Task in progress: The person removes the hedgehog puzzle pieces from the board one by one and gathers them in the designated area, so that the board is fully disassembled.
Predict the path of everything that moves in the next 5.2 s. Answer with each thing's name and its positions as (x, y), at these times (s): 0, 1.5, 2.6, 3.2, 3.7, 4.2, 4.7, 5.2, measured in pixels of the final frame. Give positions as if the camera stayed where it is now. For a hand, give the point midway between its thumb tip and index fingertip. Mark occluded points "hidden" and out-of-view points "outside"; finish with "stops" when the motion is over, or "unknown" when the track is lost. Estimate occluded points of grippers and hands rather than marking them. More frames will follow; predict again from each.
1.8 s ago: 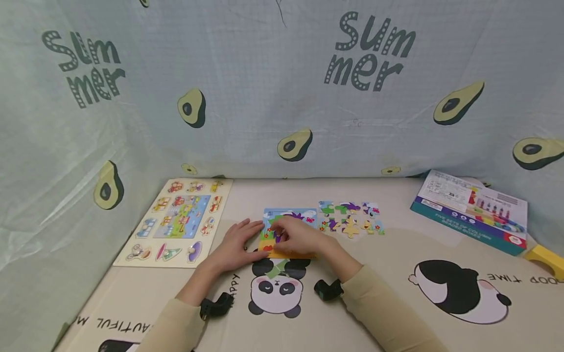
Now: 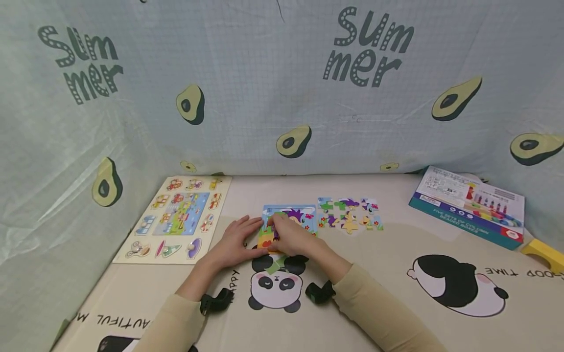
orange corner puzzle piece with red apples: (267, 240) (297, 222) (329, 236) (328, 239) stops
right hand: (263, 236) (294, 214) (323, 229) (323, 232) (322, 234) (323, 234) (321, 241) (321, 242)

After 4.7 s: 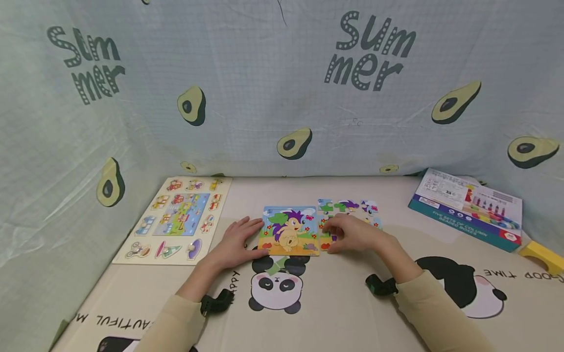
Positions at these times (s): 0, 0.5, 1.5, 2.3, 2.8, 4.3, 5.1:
right hand: (321, 242) (321, 243) (316, 228) (288, 231) (285, 241) (287, 241) (288, 234)

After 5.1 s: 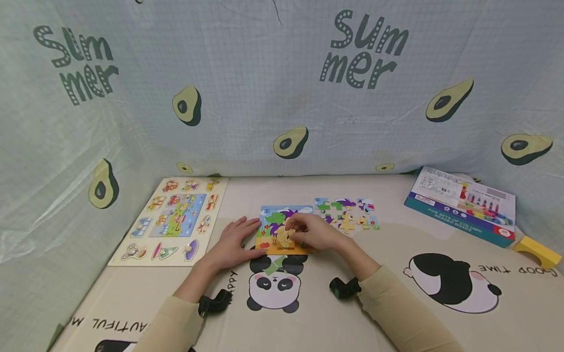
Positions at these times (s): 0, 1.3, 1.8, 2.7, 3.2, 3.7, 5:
puzzle piece with hedgehog belly: (285, 239) (332, 229) (345, 233) (348, 239) (348, 239) (348, 240) (350, 246)
right hand: (285, 234) (331, 225) (344, 229) (347, 236) (346, 240) (346, 244) (315, 226)

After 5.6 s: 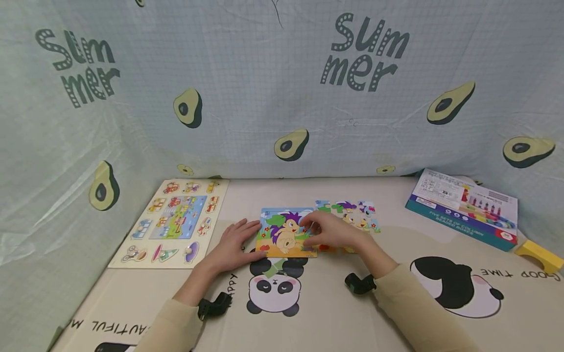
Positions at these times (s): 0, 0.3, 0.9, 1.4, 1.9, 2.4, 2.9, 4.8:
orange corner puzzle piece with gray stones: (307, 247) (306, 248) (306, 247) (306, 246) (306, 241) (313, 234) (337, 234) (375, 244)
right hand: (297, 236) (296, 240) (297, 241) (297, 237) (298, 234) (309, 228) (331, 225) (369, 238)

